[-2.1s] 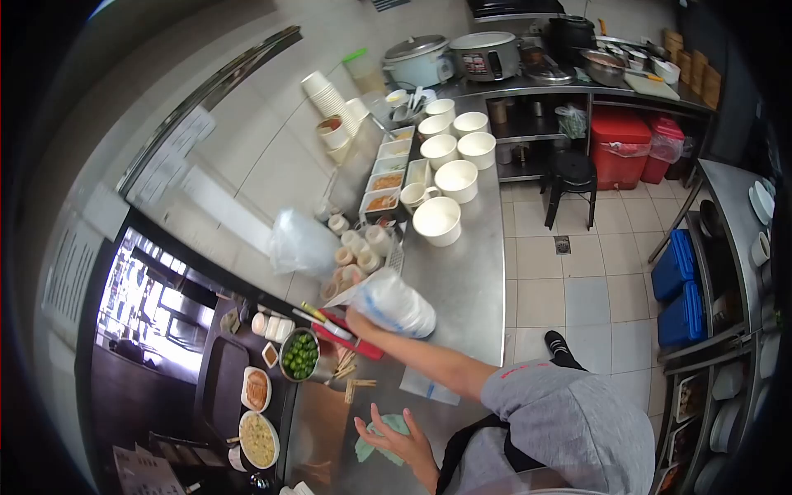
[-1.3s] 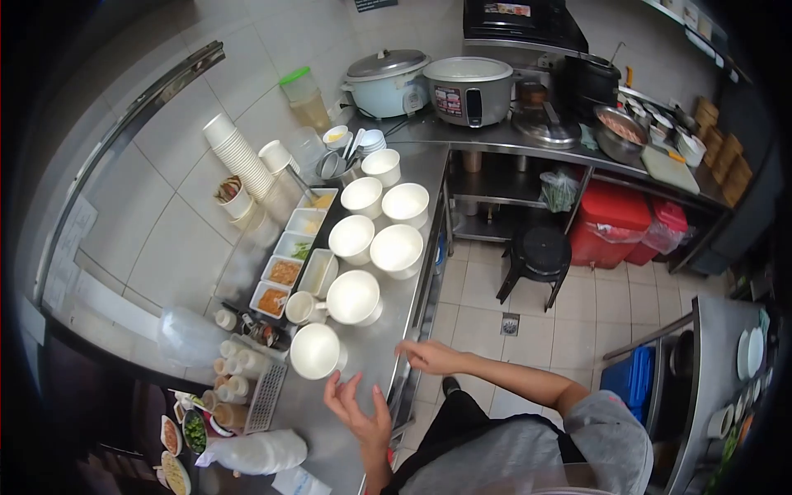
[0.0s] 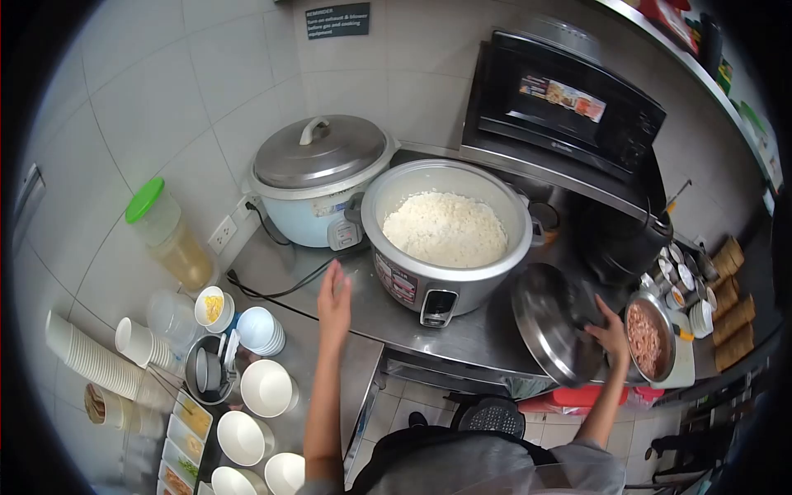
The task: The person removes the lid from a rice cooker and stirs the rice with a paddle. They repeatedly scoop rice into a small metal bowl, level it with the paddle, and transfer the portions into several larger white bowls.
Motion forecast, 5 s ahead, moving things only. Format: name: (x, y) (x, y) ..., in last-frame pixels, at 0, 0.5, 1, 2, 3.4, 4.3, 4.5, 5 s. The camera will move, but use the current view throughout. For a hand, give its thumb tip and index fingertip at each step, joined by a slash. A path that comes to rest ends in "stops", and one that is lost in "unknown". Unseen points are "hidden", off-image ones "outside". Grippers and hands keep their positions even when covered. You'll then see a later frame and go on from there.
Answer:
steel cooker lid with black handle: (559, 324) (501, 265) (447, 218) (430, 210) stops
grey rice cooker: (445, 241) (427, 247) (442, 258) (424, 248) stops
light blue rice cooker: (321, 198) (321, 198) (321, 198) (321, 198) (321, 198) (315, 202) (306, 206) (294, 210)
steel cooker lid with white handle: (321, 152) (321, 152) (321, 152) (312, 154) (312, 157) (300, 168) (295, 175) (285, 175)
left hand: (347, 280)/(337, 263) (356, 212)/(358, 215) (359, 233)/(357, 233) (262, 226)/(260, 232) (248, 214)/(253, 219) (238, 213)/(244, 214) (229, 230)/(237, 232) (211, 228)/(221, 229)
right hand: (589, 333)/(597, 297) (560, 255)/(547, 198) (472, 204)/(461, 164) (296, 125)/(305, 126) (295, 129)/(309, 133) (280, 141)/(296, 144) (272, 149)/(288, 152) (262, 155)/(279, 154)

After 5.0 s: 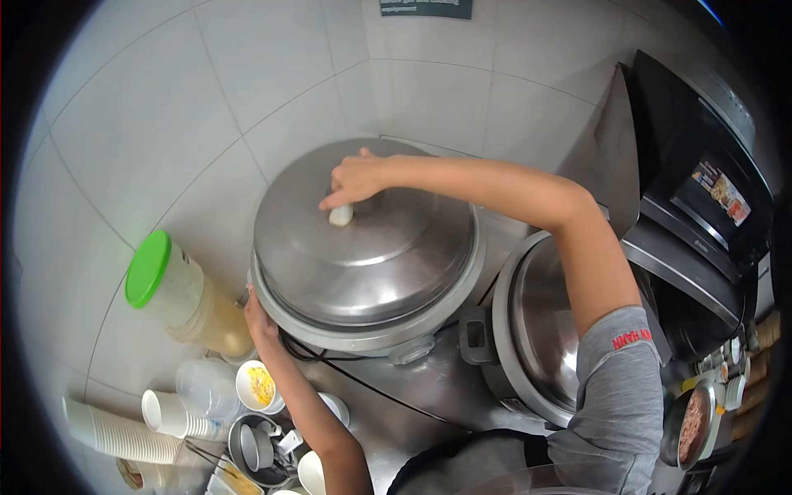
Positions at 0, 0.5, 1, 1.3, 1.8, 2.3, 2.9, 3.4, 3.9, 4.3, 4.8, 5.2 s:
steel cooker lid with white handle: (361, 233) (439, 162) (473, 178) (480, 180) (455, 187) stops
white slotted spatula: (288, 443) (288, 443) (288, 443) (283, 428) (286, 427) (280, 440) (263, 462) (292, 193) (340, 173) (347, 232) (290, 216) (319, 199)
left hand: (250, 283)/(265, 280) (228, 390)/(212, 365) (257, 480)/(241, 466) (285, 448)/(277, 444) (284, 444)/(275, 436) (280, 456)/(266, 443) (331, 476)/(326, 465) (359, 374)/(276, 359) (391, 346)/(319, 331) stops
right hand: (325, 207)/(352, 199) (441, 120)/(444, 127) (482, 156)/(476, 170) (480, 152)/(479, 157) (381, 106)/(368, 102) (257, 373)/(228, 358) (276, 423)/(297, 433) (319, 197)/(320, 196) (337, 177)/(339, 177) (341, 224)/(343, 222) (299, 228)/(299, 225) (316, 201)/(320, 201)

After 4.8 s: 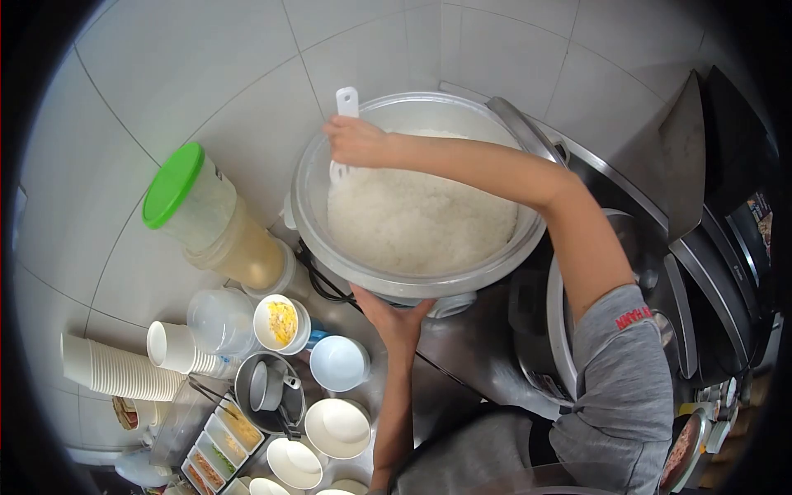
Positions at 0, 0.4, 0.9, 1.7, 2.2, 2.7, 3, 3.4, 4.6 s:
white slotted spatula: (343, 142) (378, 128) (415, 155) (455, 119) (479, 168) (474, 132) (476, 168) (379, 108) (442, 151)
left hand: (434, 296)/(357, 271) (434, 297)/(357, 272) (438, 300)/(353, 279) (447, 295)/(361, 280) (447, 295)/(367, 272) (429, 299)/(358, 277) (428, 301)/(359, 278) (420, 299)/(352, 276) (426, 342)/(359, 315)
right hand: (352, 155)/(353, 152) (377, 129)/(381, 129) (414, 141)/(417, 140) (454, 119)/(457, 120) (482, 165)/(484, 165) (477, 138)/(479, 138) (467, 157)/(473, 161) (376, 115)/(379, 116) (451, 141)/(452, 140)

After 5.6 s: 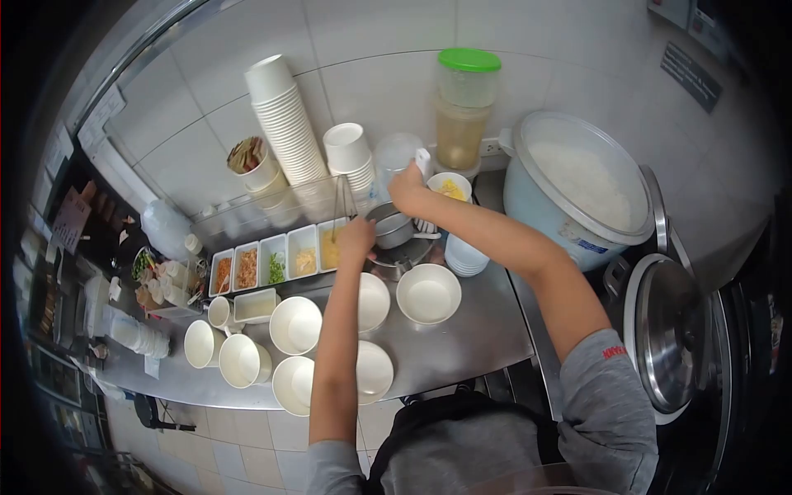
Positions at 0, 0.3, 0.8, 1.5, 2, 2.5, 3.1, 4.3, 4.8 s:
white slotted spatula: (423, 198) (440, 212) (439, 217) (427, 237) stops
small metal bowl: (389, 226) (402, 217) (388, 200) (362, 209) (400, 184) (498, 163) (515, 154) (561, 151) (547, 161)
white rice paddle: hidden hidden hidden (407, 229) (416, 189) (582, 162) (565, 191) (603, 215) (598, 180)
left hand: (373, 223)/(366, 234) (378, 222)/(375, 220) (372, 215)/(370, 216) (351, 221)/(336, 215) (400, 205)/(395, 192) (477, 165)/(502, 156) (506, 141)/(516, 137) (551, 132)/(540, 130) (542, 136)/(547, 136)
right hand: (404, 198)/(405, 192) (418, 236)/(422, 233) (408, 244)/(408, 240) (429, 215)/(429, 213) (454, 186)/(443, 185) (601, 163)/(601, 161) (581, 197)/(583, 199) (599, 205)/(599, 204) (622, 187)/(621, 190)

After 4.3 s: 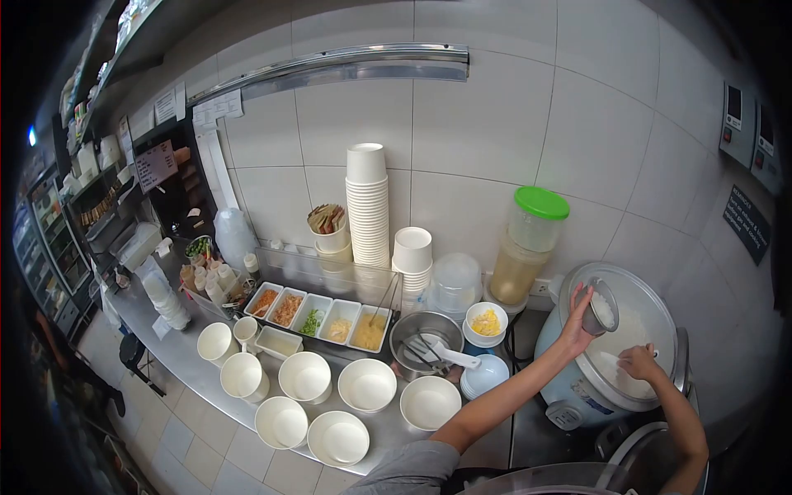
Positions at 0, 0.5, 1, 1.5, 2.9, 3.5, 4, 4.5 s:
small metal bowl: (598, 308) (590, 314) (627, 312) (614, 307) (614, 313) (596, 308) (596, 317) (607, 317)
white rice paddle: (622, 375) (629, 340) (640, 310) (626, 303) (642, 297) (612, 352) (616, 356) (635, 298)
left hand: (589, 290)/(583, 285) (582, 291)/(589, 292) (621, 287)/(625, 289) (606, 285)/(610, 282) (605, 290)/(616, 295) (588, 281)/(594, 287) (590, 287)/(598, 296) (598, 288)/(611, 296)
right hand: (621, 365)/(621, 365) (649, 350)/(647, 353) (651, 340)/(649, 321) (637, 332)/(637, 315) (652, 332)/(651, 311) (631, 357)/(628, 357) (636, 361)/(632, 363) (650, 338)/(649, 310)

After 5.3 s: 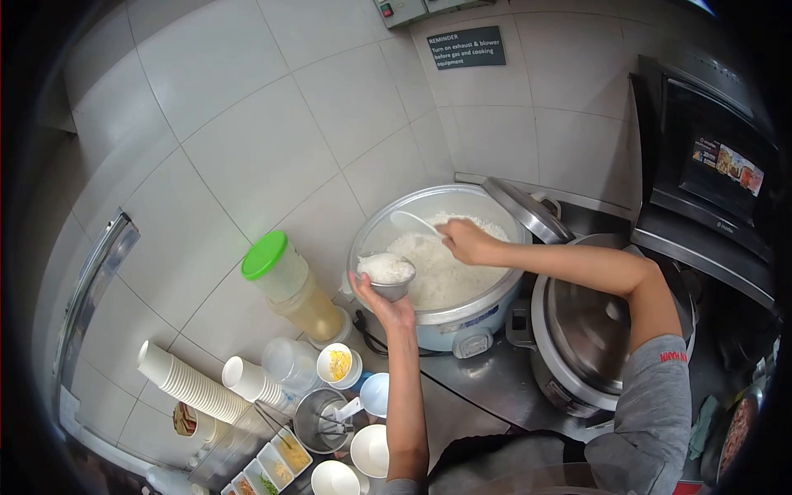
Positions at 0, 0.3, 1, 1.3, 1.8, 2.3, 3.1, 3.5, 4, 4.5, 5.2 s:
small metal bowl: (386, 276) (387, 277) (341, 322) (295, 402) outside outside hidden hidden outside (346, 420) (385, 369)
white rice paddle: (413, 223) (395, 248) (347, 269) (299, 395) outside outside outside outside outside (351, 263) (464, 281)
left hand: (362, 276)/(355, 268) (358, 277)/(363, 264) (306, 336)/(316, 310) (278, 408)/(263, 400) outside outside unknown
right hand: (443, 246)/(433, 238) (432, 262)/(414, 246) (386, 273)/(363, 259) (330, 393)/(315, 392) outside outside outside outside outside (381, 255)/(391, 254) (478, 269)/(477, 268)

